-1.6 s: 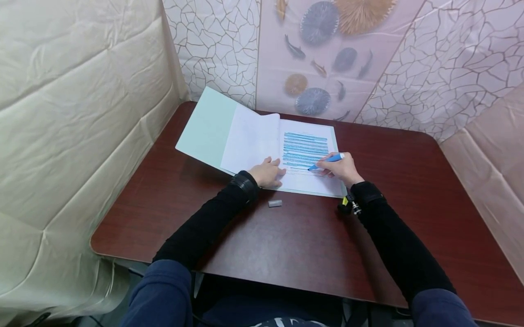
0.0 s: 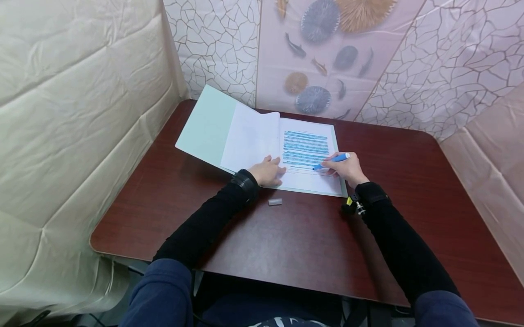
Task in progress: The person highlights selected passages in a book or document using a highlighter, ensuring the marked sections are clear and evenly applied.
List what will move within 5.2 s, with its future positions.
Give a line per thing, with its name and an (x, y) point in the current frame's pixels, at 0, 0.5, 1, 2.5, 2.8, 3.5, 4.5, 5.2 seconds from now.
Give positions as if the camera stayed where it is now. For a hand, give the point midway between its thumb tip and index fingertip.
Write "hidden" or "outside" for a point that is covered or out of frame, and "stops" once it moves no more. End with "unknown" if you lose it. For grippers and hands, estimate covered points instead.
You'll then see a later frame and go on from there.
blue highlighter: (331, 162) (334, 162) (337, 162) (337, 156) (322, 156) (305, 160) (301, 162) (300, 160)
right hand: (328, 164) (331, 163) (333, 163) (333, 156) (319, 155) (303, 158) (299, 161) (298, 162)

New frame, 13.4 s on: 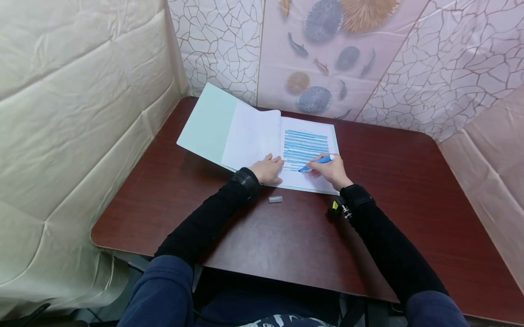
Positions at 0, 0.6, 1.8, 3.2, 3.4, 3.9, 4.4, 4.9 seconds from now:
blue highlighter: (317, 163) (318, 164) (322, 164) (327, 165) (328, 165) (329, 166) stops
right hand: (314, 164) (316, 164) (320, 165) (325, 167) (325, 167) (327, 167) stops

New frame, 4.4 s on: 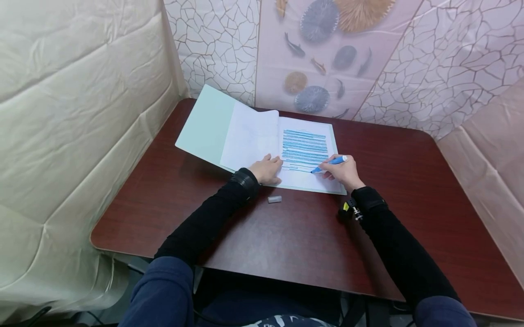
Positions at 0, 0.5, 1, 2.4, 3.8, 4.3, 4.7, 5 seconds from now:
blue highlighter: (329, 165) (331, 166) (333, 165) (338, 166) (342, 167) stops
right hand: (326, 167) (329, 166) (331, 166) (335, 167) (339, 167) stops

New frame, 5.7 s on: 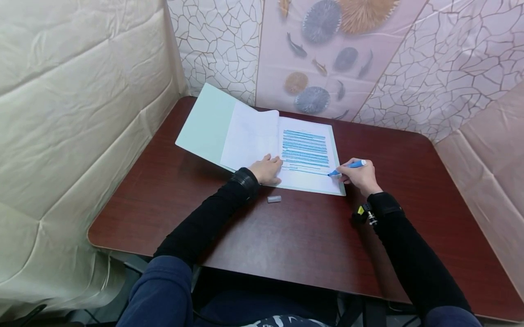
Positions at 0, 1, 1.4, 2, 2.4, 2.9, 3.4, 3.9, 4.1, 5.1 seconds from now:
blue highlighter: (347, 169) (349, 169) (349, 170) (350, 169) (350, 169) (350, 166) (322, 158) (305, 162) (304, 163) (299, 163)
right hand: (343, 169) (345, 169) (346, 169) (347, 169) (346, 169) (345, 164) (319, 157) (302, 159) (301, 160) (297, 163)

